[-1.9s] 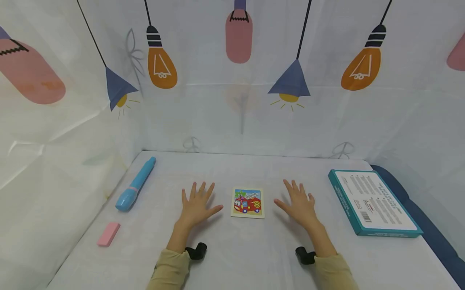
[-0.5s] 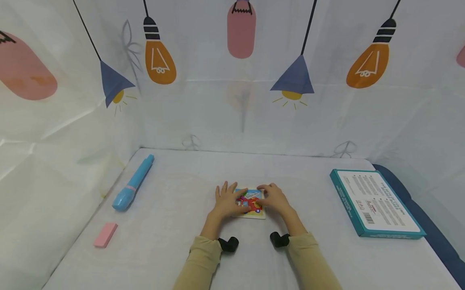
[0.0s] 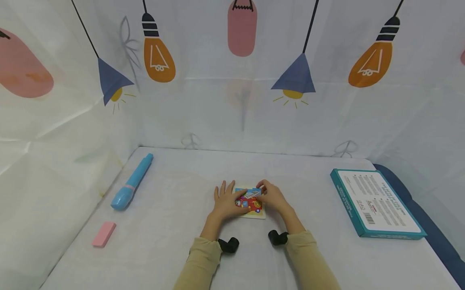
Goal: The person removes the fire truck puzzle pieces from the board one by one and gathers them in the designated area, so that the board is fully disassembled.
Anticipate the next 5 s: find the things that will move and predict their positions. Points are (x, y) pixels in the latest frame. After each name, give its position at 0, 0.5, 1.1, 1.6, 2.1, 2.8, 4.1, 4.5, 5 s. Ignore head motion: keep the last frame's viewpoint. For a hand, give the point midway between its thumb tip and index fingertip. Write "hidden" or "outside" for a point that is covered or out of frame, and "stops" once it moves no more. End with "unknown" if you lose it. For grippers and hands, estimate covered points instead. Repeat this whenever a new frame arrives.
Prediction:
blue sky puzzle piece with ladder tip: (256, 192) (267, 187) (283, 187) (297, 190) (309, 192) (319, 194) hidden hidden (321, 198)
right hand: (258, 195) (269, 188) (288, 188) (303, 189) (315, 193) (326, 196) (314, 190) (301, 188) (285, 187)

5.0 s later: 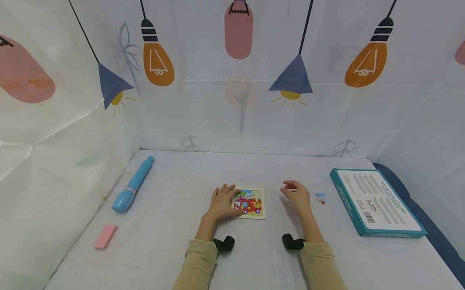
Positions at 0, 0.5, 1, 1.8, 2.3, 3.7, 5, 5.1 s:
blue puzzle piece with green tab: (248, 194) (248, 194) (248, 194) (248, 194) (247, 192) (280, 188) (308, 194) (309, 194)
right hand: (285, 187) (271, 188) (262, 189) (253, 195) (252, 198) (286, 190) (317, 197) (318, 197)

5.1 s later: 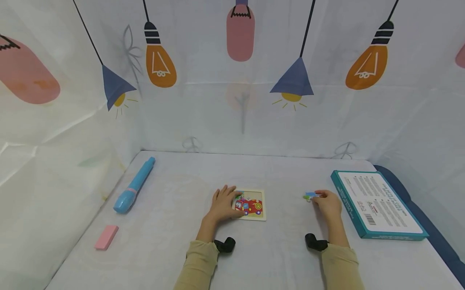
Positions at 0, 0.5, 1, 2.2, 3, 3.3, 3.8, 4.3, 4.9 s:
corner puzzle piece with green tree: (240, 196) (240, 196) (240, 196) (240, 196) (240, 196) (240, 196) (240, 195) (239, 192) (260, 187)
right hand: (319, 199) (320, 200) (313, 191) (277, 188) (258, 190) (251, 195) (243, 200) (244, 197) (263, 188)

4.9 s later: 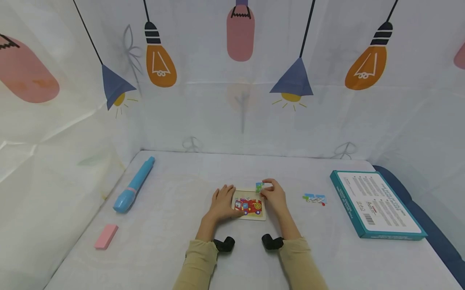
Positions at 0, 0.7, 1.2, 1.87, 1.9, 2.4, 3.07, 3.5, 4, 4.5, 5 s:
corner puzzle piece with green tree: (259, 187) (283, 190) (293, 193) (299, 196) stops
right hand: (263, 187) (287, 191) (299, 194) (309, 196) (309, 197) (296, 191) (272, 193) (263, 199) (258, 207) (261, 204) (267, 200)

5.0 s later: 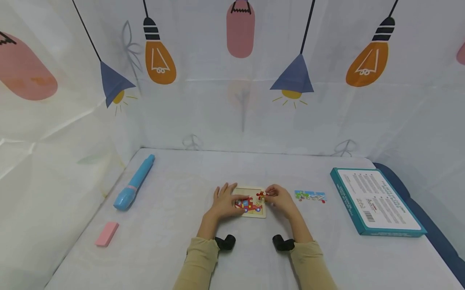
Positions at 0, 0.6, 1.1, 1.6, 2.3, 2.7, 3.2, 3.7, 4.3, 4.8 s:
red and yellow puzzle piece: (262, 197) (276, 195) (294, 196) (305, 199) (319, 204) (322, 205) stops
right hand: (267, 197) (282, 196) (301, 197) (312, 198) (328, 205) (332, 207) (324, 200) (301, 194) (275, 194) (257, 196)

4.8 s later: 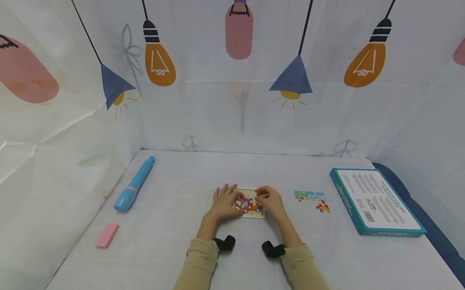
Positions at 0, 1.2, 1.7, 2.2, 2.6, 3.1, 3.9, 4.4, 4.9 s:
red puzzle piece with blue window: (248, 202) (247, 201) (257, 197) (272, 197) (286, 199) (300, 202) (311, 209) stops
right hand: (257, 197) (248, 201) (260, 194) (276, 195) (290, 198) (304, 202) (319, 207) (298, 193) (266, 192)

